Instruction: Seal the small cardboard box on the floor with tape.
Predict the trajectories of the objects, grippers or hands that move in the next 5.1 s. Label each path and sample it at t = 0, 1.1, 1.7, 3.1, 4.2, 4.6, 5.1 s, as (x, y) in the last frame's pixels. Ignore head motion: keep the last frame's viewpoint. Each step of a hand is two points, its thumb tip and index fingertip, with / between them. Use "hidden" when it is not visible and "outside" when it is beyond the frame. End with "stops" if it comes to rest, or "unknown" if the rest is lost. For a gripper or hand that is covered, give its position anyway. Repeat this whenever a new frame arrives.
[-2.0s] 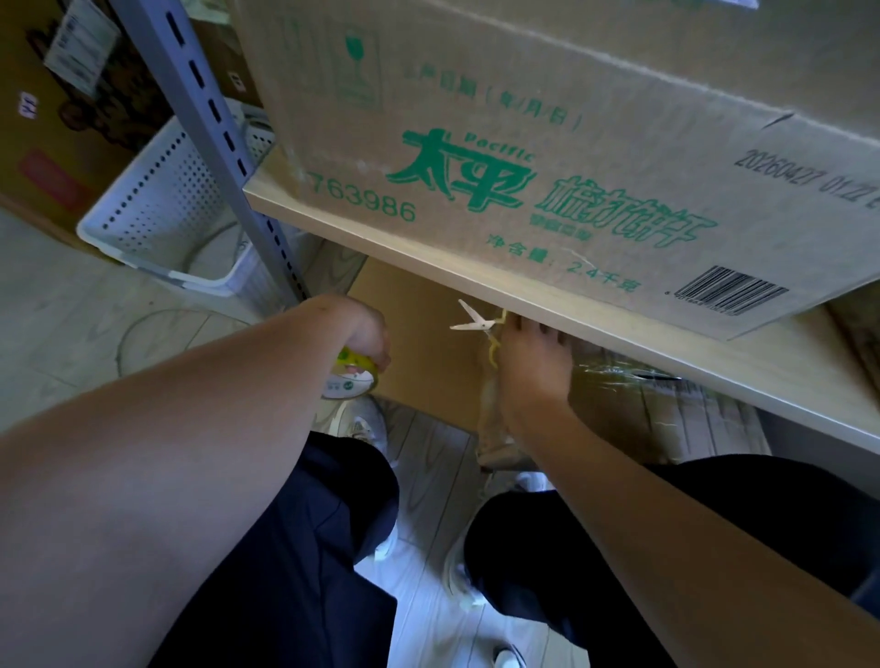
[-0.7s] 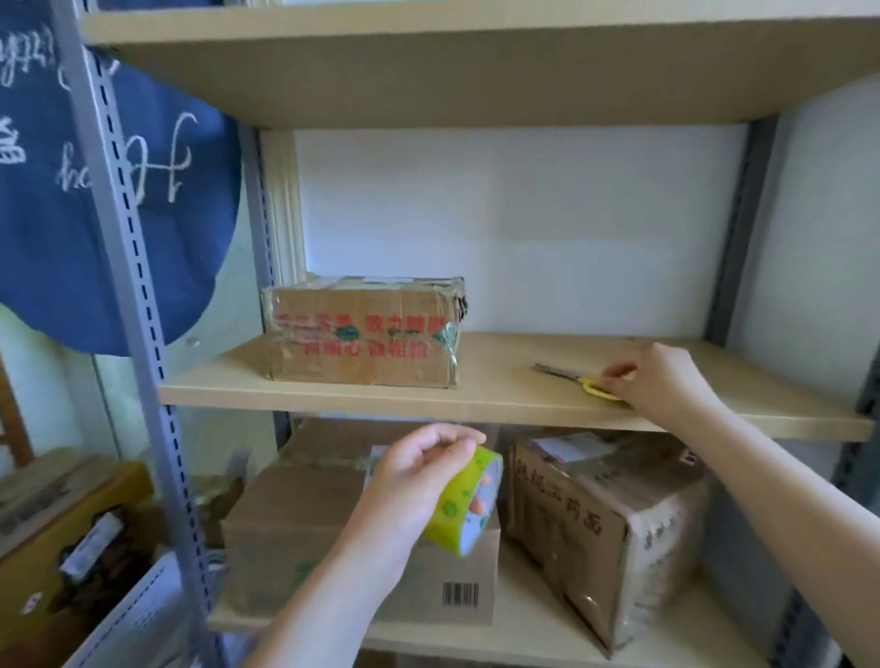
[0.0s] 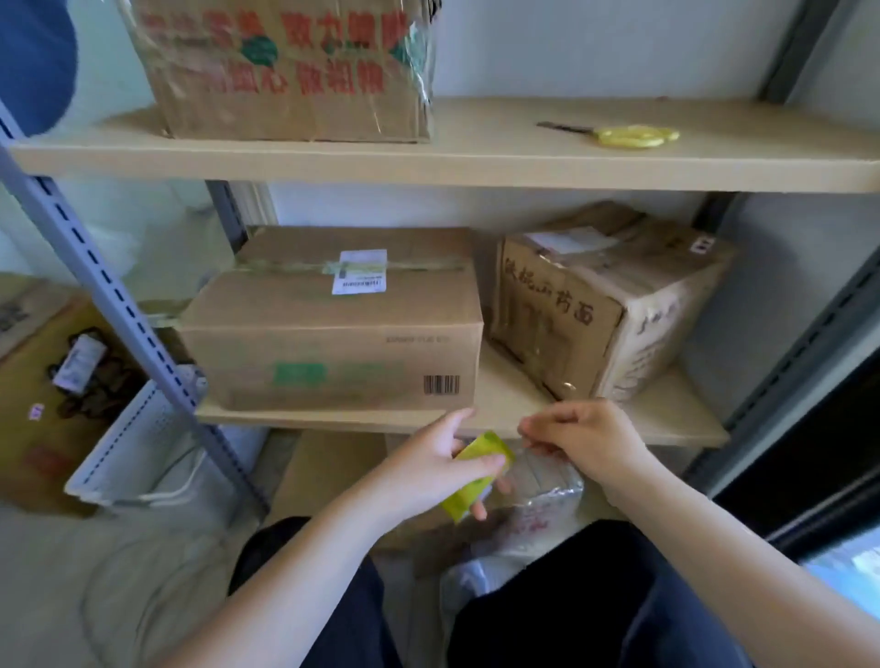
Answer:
yellow-green tape roll: (476, 475) (426, 486) (405, 461) (375, 460) (358, 471) (345, 462) (345, 462)
left hand: (503, 455)/(489, 412) (436, 485)/(430, 485) (421, 452)/(390, 464) (393, 453)/(361, 459) (381, 448)/(366, 447) (466, 296)/(477, 319) (423, 357)/(428, 371)
right hand: (519, 424)/(524, 437) (512, 475)/(524, 484) (561, 454)/(568, 461) (559, 463)/(585, 467) (388, 474)/(399, 447) (519, 215)/(521, 242) (614, 124)/(663, 120)

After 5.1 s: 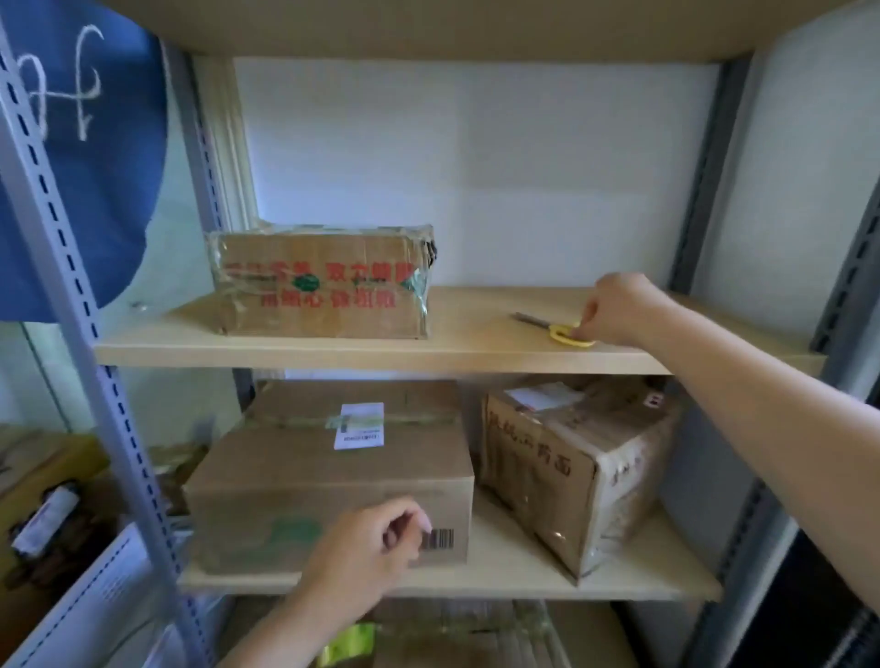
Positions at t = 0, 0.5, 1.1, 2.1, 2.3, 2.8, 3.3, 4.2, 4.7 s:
yellow-green tape roll: (346, 643) (341, 641) outside outside outside outside outside (504, 433) (507, 452)
yellow-handled scissors: (557, 331) outside outside (352, 666) (352, 667) outside outside (585, 320) (641, 328)
left hand: (424, 520)/(428, 534) (324, 644)/(320, 639) (352, 649)/(351, 650) (352, 633)/(349, 640) (351, 640)/(349, 645) (351, 640)/(347, 651) (331, 631)/(332, 645) (511, 389)/(512, 372) (518, 401)/(482, 371)
right hand: (563, 326)/(597, 321) outside outside (338, 649)/outside (338, 652)/outside outside outside (590, 301)/(589, 313) (535, 360)/(530, 371)

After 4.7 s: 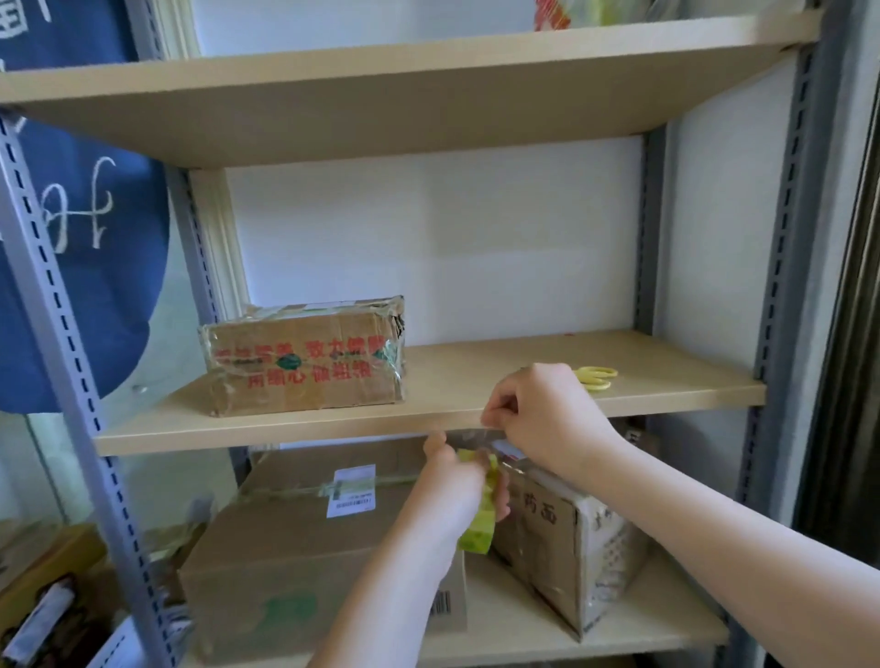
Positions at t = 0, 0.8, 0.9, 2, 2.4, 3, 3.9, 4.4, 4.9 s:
yellow-green tape roll: (480, 505) (482, 470) stops
left hand: (485, 455)/(454, 429) (480, 416)/(474, 432) (450, 431)/(447, 446) outside outside outside outside outside outside
right hand: (496, 416)/(492, 426) (456, 391)/(488, 360) (473, 385)/(490, 359) outside outside outside outside outside outside

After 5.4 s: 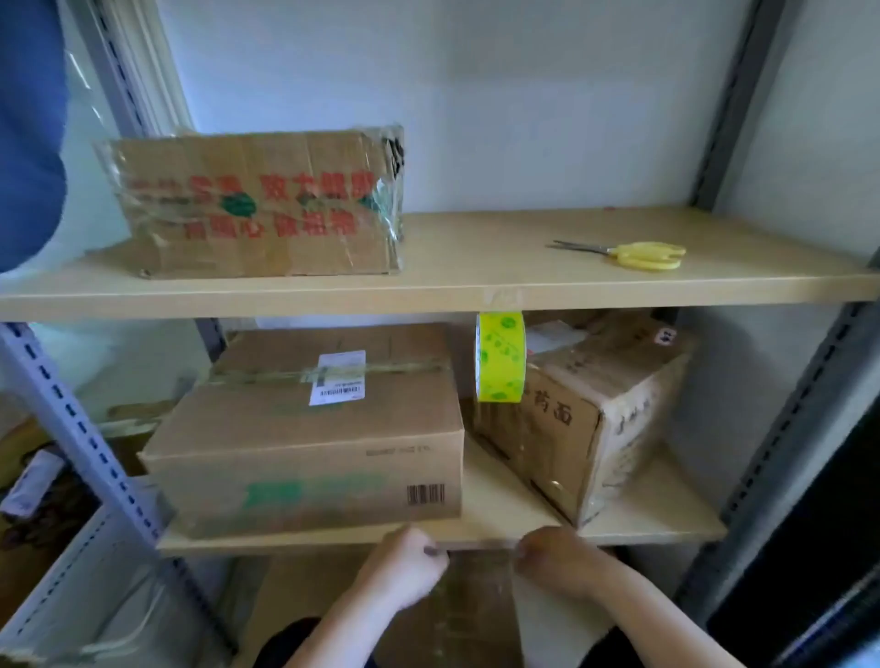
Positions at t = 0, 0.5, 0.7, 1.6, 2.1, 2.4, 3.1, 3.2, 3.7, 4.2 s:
yellow-green tape roll: (500, 357) (497, 366) (485, 352) (340, 613) (341, 625) (365, 555) (369, 560) (368, 571) (353, 664) (349, 667)
small cardboard fruit box with red print: (451, 613) (451, 613) (451, 613) (451, 613) (451, 613) (451, 613) (439, 610) (442, 610) (428, 632) (421, 626)
left hand: (447, 545)/(443, 566) (499, 341)/(519, 362) (494, 305)/(510, 347) (366, 596)/(319, 609) (379, 586)/(369, 594) (353, 546)/(342, 527) (386, 552)/(376, 552) (388, 559)/(376, 576) (382, 632)/(366, 664) (370, 636)/(374, 660)
right hand: (513, 555)/(509, 559) (479, 303)/(487, 333) (481, 294)/(478, 318) (533, 590)/(520, 592) (538, 578)/(528, 576) (522, 541)/(516, 543) (480, 541)/(514, 543) (470, 553)/(511, 531) (436, 575)/(483, 539) (377, 627)/(380, 576)

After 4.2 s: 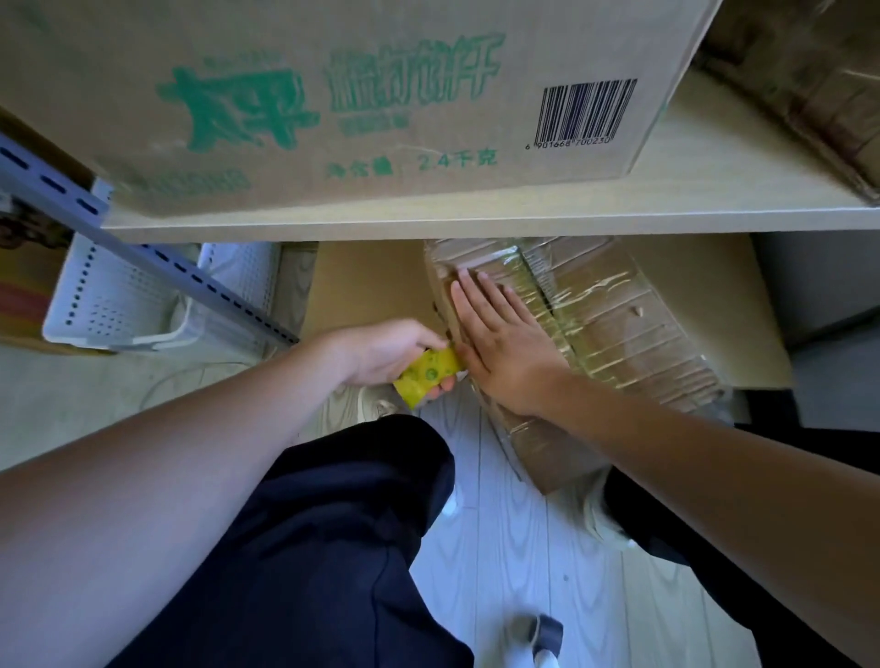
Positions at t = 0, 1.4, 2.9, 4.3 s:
yellow-green tape roll: (428, 375) (465, 327) (590, 287) (646, 391)
small cardboard fruit box with red print: (571, 351) (626, 345) (765, 309) (743, 301)
left hand: (449, 345)/(458, 370) (461, 330)/(453, 326) (606, 277)/(591, 302) (676, 382)/(646, 412)
right hand: (461, 338)/(458, 280) (509, 346)/(558, 275) (690, 235)/(703, 235) (702, 338)/(709, 259)

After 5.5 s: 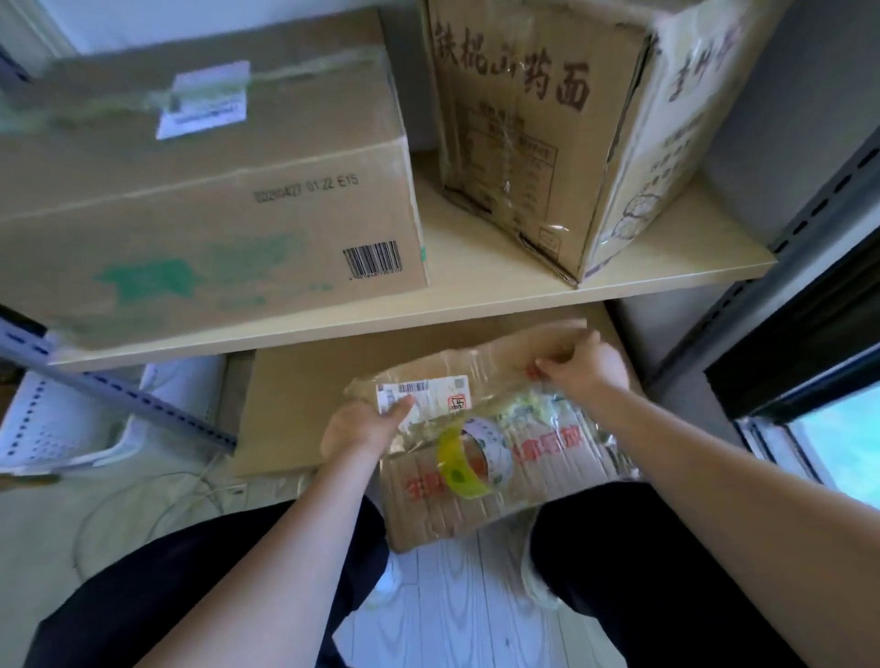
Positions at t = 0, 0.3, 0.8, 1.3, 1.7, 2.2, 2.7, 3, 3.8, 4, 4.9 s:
yellow-green tape roll: (474, 457) (452, 439) (507, 414) (496, 501) (501, 489) (510, 466) (505, 496) (505, 496) (472, 402) (463, 411) (478, 413)
small cardboard fruit box with red print: (488, 430) (505, 416) (496, 401) (499, 402) (492, 390) (497, 382) (491, 397) (490, 438) (474, 399) stops
left hand: (413, 388)/(379, 421) (418, 379)/(393, 341) (411, 351)/(397, 334) (414, 356)/(397, 335) (494, 438)/(484, 385) (503, 418)/(491, 365) (443, 428)/(410, 432) (403, 384)/(346, 381) (454, 377)/(457, 349) (447, 367)/(451, 348) (460, 482)/(447, 380)
right hand: (539, 361)/(588, 343) (426, 398)/(467, 384) (509, 382)/(501, 410) (505, 469)/(505, 502) (491, 449)/(483, 473) (506, 445)/(522, 465) (583, 395)/(596, 384) (570, 369)/(594, 360) (529, 316)/(558, 306) (460, 385)/(467, 376) (490, 403)/(503, 424)

